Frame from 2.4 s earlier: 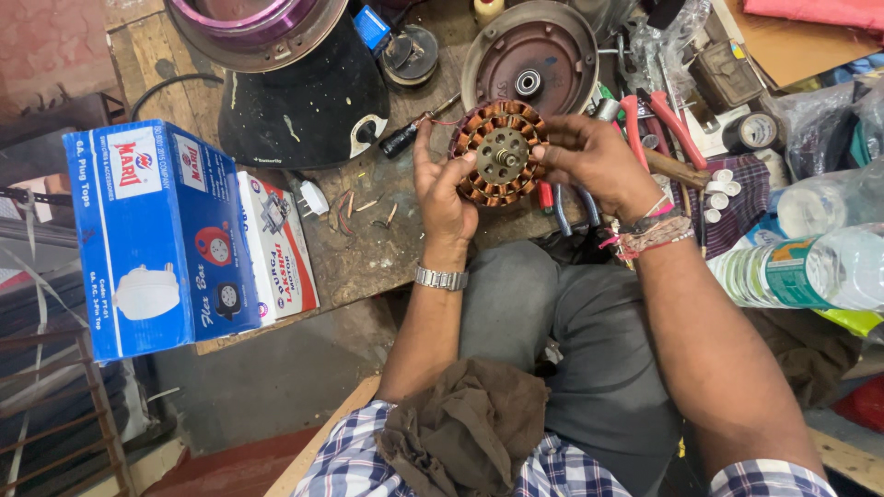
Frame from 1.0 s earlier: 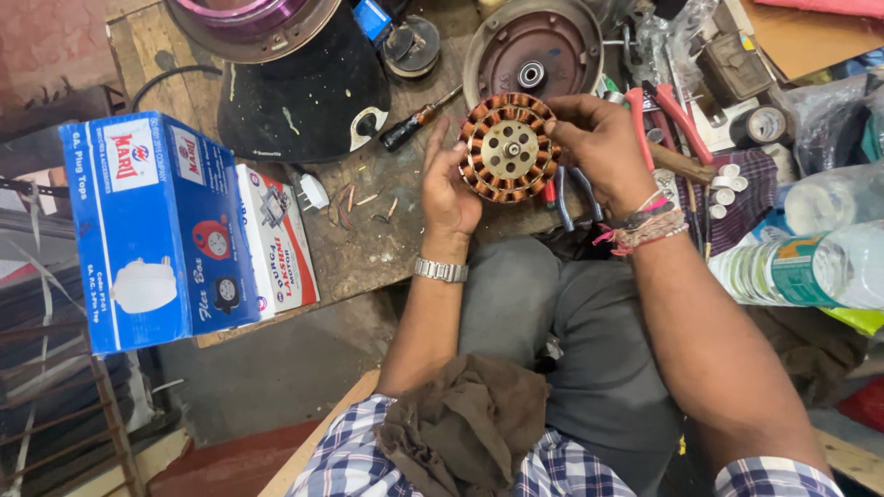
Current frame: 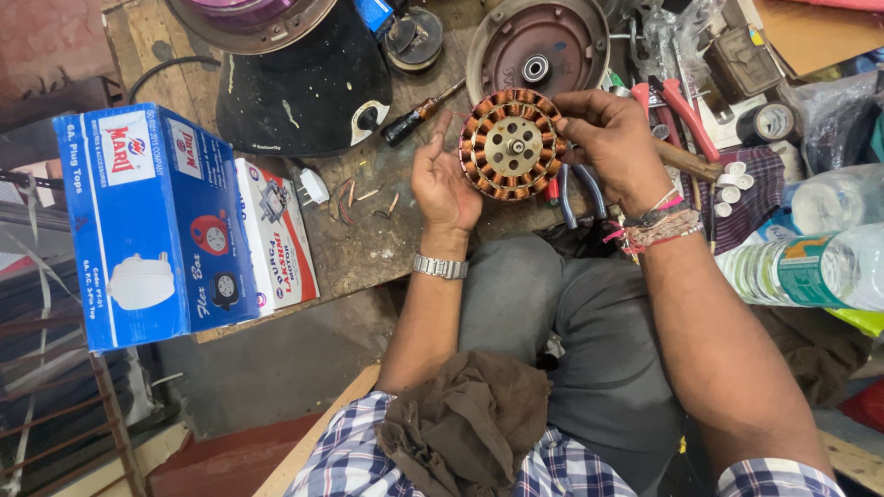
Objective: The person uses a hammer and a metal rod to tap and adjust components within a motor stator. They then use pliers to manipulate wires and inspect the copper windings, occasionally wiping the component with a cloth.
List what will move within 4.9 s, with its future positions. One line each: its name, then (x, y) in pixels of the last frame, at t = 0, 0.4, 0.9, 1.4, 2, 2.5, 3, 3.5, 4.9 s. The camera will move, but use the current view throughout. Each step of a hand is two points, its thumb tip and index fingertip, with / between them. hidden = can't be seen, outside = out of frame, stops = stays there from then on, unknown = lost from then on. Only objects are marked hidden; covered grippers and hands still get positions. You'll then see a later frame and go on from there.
copper-wound motor stator: (512, 145) (510, 146) (504, 143) (518, 128) (498, 132) (495, 153) stops
left hand: (432, 139)/(457, 107) (455, 143)/(449, 107) (454, 147)/(438, 99) (442, 128)/(500, 130) (449, 140)/(486, 108) (420, 137)/(514, 116) (428, 138)/(514, 123) (443, 136)/(524, 131) (429, 135)/(510, 116)
right hand: (562, 121)/(554, 103) (562, 120)/(553, 105) (535, 156)/(537, 128) (532, 149)/(552, 110) (540, 141)/(554, 118) (567, 127)/(553, 117) (554, 141)/(545, 126) (554, 141)/(544, 126) (562, 147)/(572, 132)

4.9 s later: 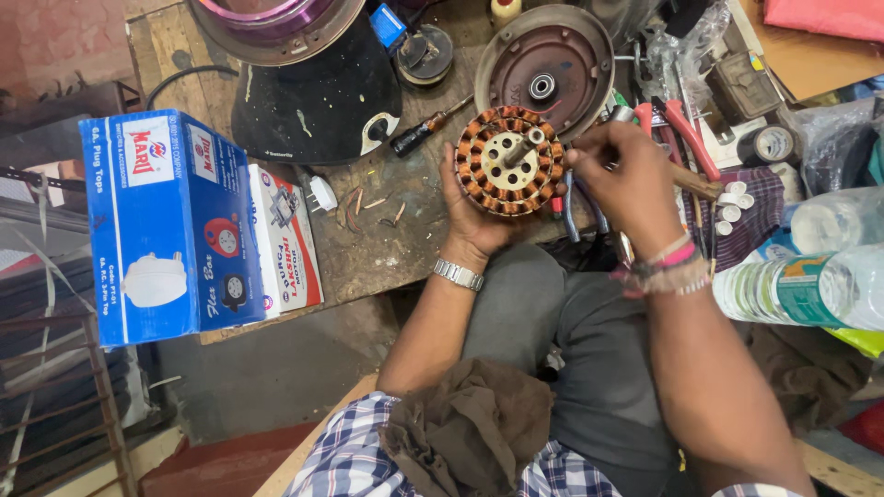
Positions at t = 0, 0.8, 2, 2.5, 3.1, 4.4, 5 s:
copper-wound motor stator: (508, 162) (504, 157) (510, 174) (526, 188) (533, 198) (533, 200) (538, 209)
left hand: (441, 142)/(522, 127) (432, 160)/(496, 141) (442, 145)/(526, 133) (469, 146)/(531, 142) (479, 150)/(545, 156) (480, 149)/(536, 154) (492, 155)/(538, 161)
right hand: (573, 158)/(584, 145) (479, 222)/(493, 199) (568, 138)/(573, 106) (552, 146)/(553, 128) (548, 141)/(555, 131) (542, 173)/(542, 142) (537, 162)/(544, 145)

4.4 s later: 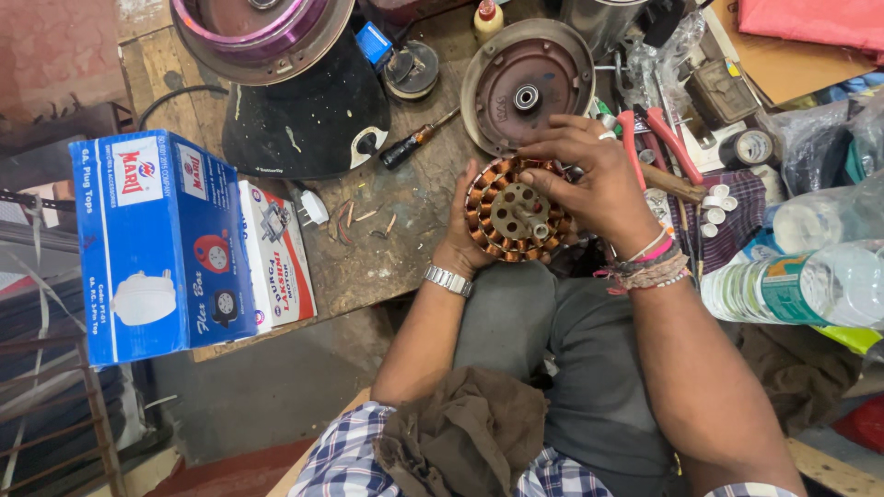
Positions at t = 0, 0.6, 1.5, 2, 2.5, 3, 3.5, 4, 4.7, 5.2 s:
copper-wound motor stator: (519, 208) (525, 217) (503, 195) (505, 197) (511, 201) (511, 199) (502, 193) (491, 186) (495, 183) (494, 177)
left hand: (466, 160)/(521, 163) (478, 165)/(523, 170) (442, 160)/(516, 154) (445, 165)/(509, 158) (451, 163)/(517, 158) (448, 163)/(510, 154) (441, 158)/(519, 150) (431, 154)/(519, 143) (432, 154)/(517, 143) (430, 158)/(502, 144)
right hand: (525, 182)/(525, 152) (521, 171)/(528, 154) (535, 184)/(546, 161) (524, 186)/(524, 170) (542, 167)/(545, 159) (548, 167)/(553, 165) (564, 160)/(564, 155) (567, 152)/(569, 146) (556, 161)/(578, 149) (531, 190)/(569, 145)

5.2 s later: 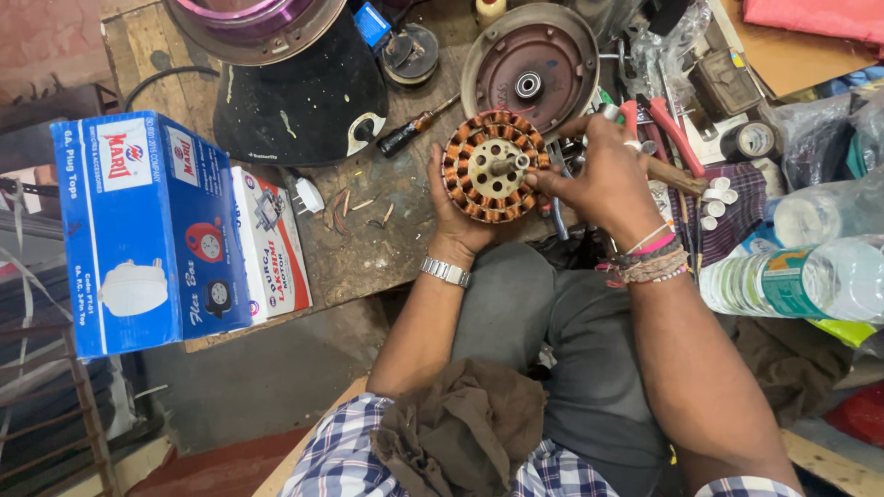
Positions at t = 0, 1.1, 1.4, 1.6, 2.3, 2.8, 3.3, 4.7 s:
copper-wound motor stator: (495, 167) (494, 160) (491, 158) (494, 159) (495, 158) (493, 156) (500, 153) (586, 150)
left hand: (429, 147)/(503, 133) (428, 144)/(497, 129) (426, 144)/(494, 125) (427, 143)/(495, 126) (431, 144)/(496, 129) (432, 143)/(496, 125) (492, 160)/(463, 132) (533, 192)/(507, 121)
right hand: (532, 182)/(571, 136) (534, 153)/(537, 136) (562, 162)/(550, 140) (552, 169)/(538, 148) (548, 160)/(552, 143) (554, 161)/(558, 144) (581, 98)/(544, 126) (643, 92)/(588, 96)

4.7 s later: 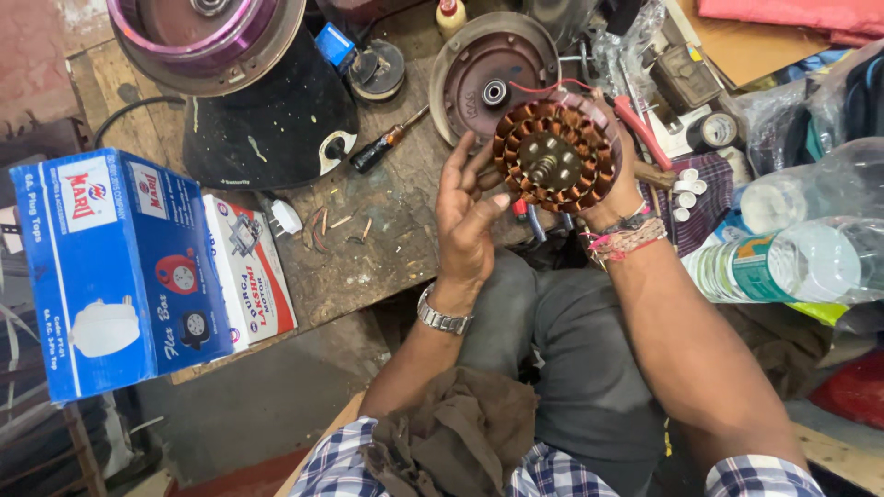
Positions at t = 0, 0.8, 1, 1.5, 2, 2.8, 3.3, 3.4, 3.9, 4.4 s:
copper-wound motor stator: (555, 152) (562, 149) (563, 148) (552, 146) (551, 146) (544, 153) (546, 152) (545, 153) (511, 176) (473, 212)
left hand: (503, 199)/(473, 131) (507, 197)/(485, 136) (513, 193)/(485, 133) (538, 187)/(478, 125) (541, 190)/(476, 125) (543, 188)/(473, 124) (535, 187)/(473, 130) (536, 190)/(475, 131) (468, 161)/(446, 119) (465, 202)/(460, 172)
right hand: (605, 91)/(552, 99) (617, 100)/(553, 96) (624, 94)/(555, 89) (598, 105)/(550, 98) (590, 109)/(551, 98) (603, 99)/(549, 103) (610, 96)/(586, 107) (613, 94)/(588, 106) (563, 106)/(536, 129) (488, 137)/(480, 172)

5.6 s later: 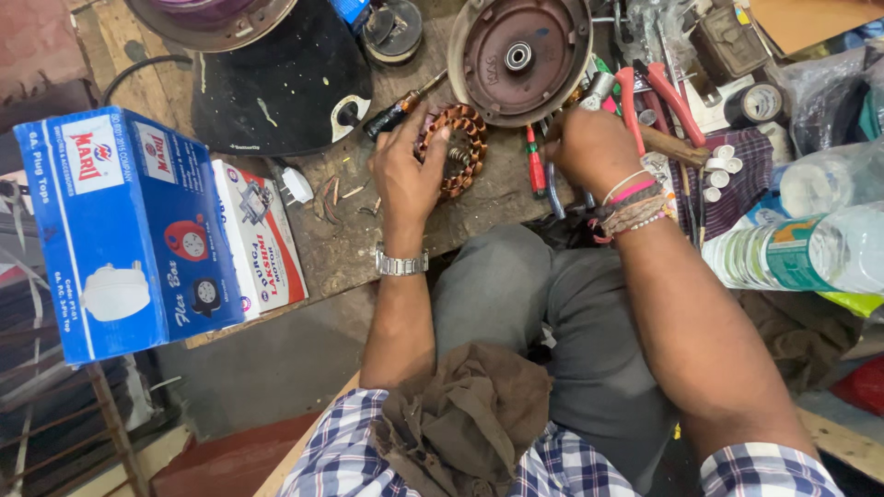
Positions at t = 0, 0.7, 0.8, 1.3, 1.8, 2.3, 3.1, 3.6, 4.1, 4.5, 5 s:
copper-wound motor stator: (452, 149) (447, 153) (447, 153) (443, 154) (450, 154) (448, 155) (465, 142) (473, 137) (471, 136) (470, 142) (465, 151)
red-handled pliers: (644, 86) (644, 86) (644, 86) (633, 87) (714, 93) (536, 177) (513, 178) (515, 170) (511, 173) (510, 176) (507, 182)
left hand: (444, 128)/(422, 102) (426, 126)/(408, 101) (418, 120)/(398, 96) (427, 126)/(411, 110) (433, 121)/(422, 102) (427, 124)/(407, 95) (469, 131)/(428, 85) (477, 114)/(448, 83) (475, 117)/(453, 87) (460, 117)/(448, 93) (465, 131)/(423, 82)
right hand: (540, 154)/(551, 142) (589, 162)/(600, 143) (628, 120)/(645, 107) (590, 131)/(634, 111) (685, 163)/(686, 159) (550, 222)/(546, 173) (517, 219)/(518, 204) (516, 204)/(510, 183) (507, 205)/(505, 195) (504, 210)/(509, 194) (511, 218)/(510, 206)

